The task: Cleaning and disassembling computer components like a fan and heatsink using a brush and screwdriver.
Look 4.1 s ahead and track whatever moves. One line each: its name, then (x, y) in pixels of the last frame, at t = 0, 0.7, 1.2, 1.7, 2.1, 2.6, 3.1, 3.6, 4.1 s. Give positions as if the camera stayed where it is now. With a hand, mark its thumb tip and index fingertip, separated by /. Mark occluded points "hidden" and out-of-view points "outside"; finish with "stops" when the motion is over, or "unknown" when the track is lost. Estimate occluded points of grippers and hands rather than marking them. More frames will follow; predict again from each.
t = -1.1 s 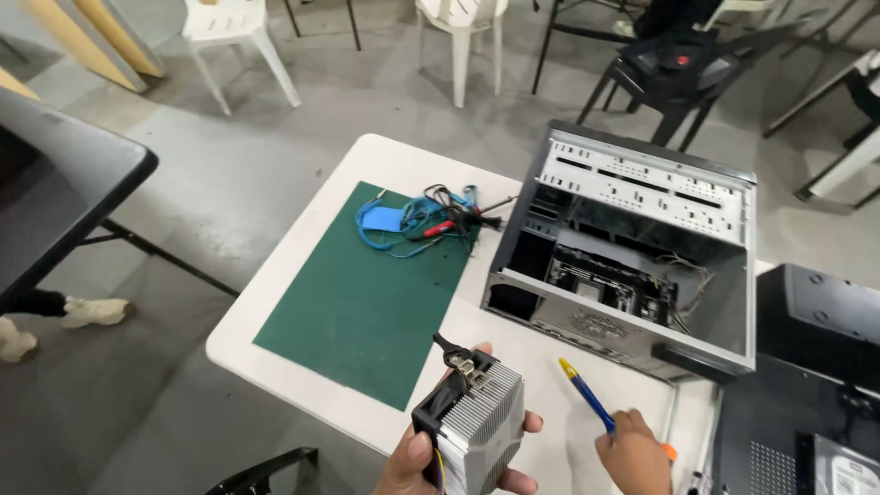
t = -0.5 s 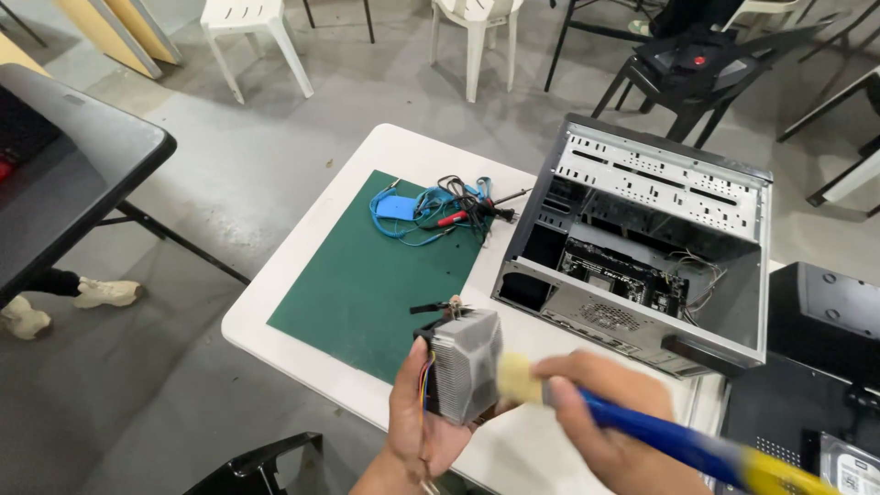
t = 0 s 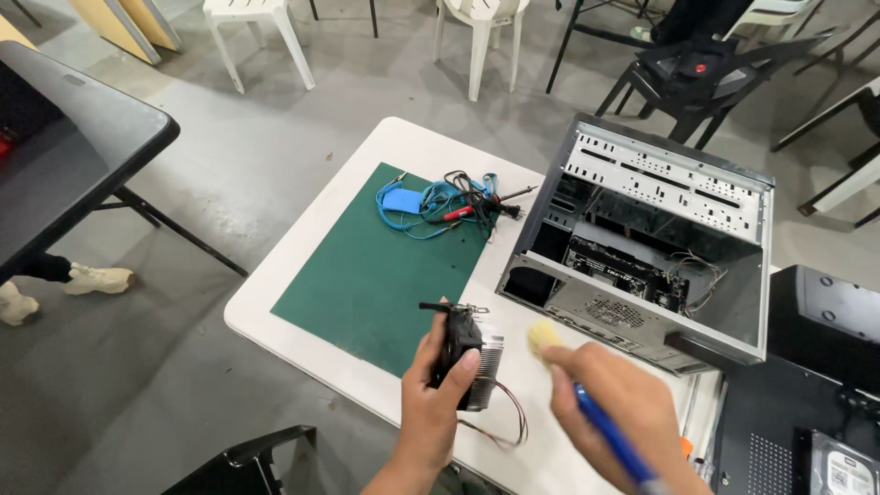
CPU cooler with black fan and aluminium heatsink: (467, 360) (427, 374) (399, 374) (483, 386) (526, 394) (490, 391) (465, 390) (449, 389) hidden
brush with blue and yellow handle: (594, 412) (451, 330) (434, 323) (550, 276) (607, 288) (638, 279) (640, 381) (834, 477) outside
open computer case: (641, 247) (641, 247) (641, 247) (641, 247) (641, 247) (640, 239) (609, 289) (627, 322) (627, 322)
long screwdriver with dark handle: (714, 447) (714, 447) (714, 447) (714, 447) (714, 447) (714, 447) (714, 447) (714, 447) (743, 478)
left hand: (475, 357)/(451, 311) (436, 397)/(420, 329) (428, 411)/(376, 335) (495, 426)/(479, 345) (540, 440)/(526, 341) (490, 396)/(484, 335) unknown
right hand: (550, 383)/(532, 367) (463, 346)/(450, 332) (458, 359)/(456, 349) (541, 368)/(550, 351) (572, 379)/(573, 379) (620, 323)/(618, 291) (597, 386)/(588, 361) (735, 483)/(750, 479) outside

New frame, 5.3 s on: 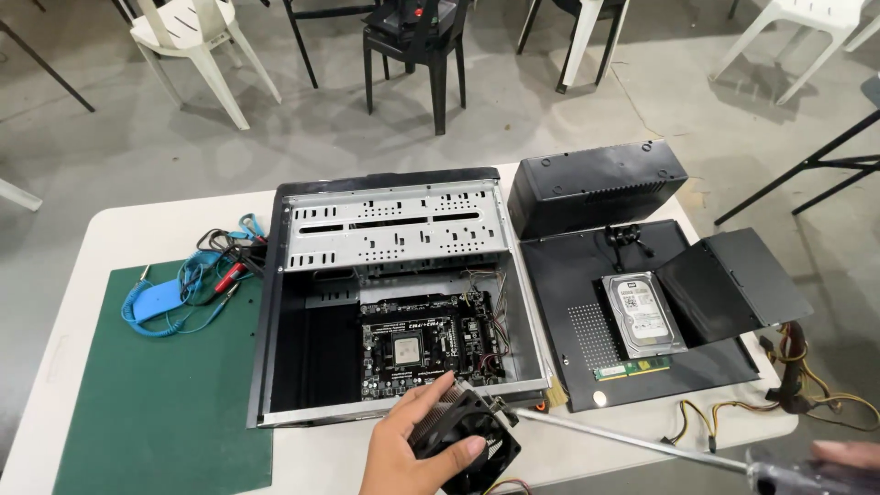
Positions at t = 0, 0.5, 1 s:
CPU cooler with black fan and aluminium heatsink: (465, 437) (445, 424) (397, 395)
left hand: (481, 441)/(457, 376) (457, 423)/(431, 370) (422, 391)/(371, 355)

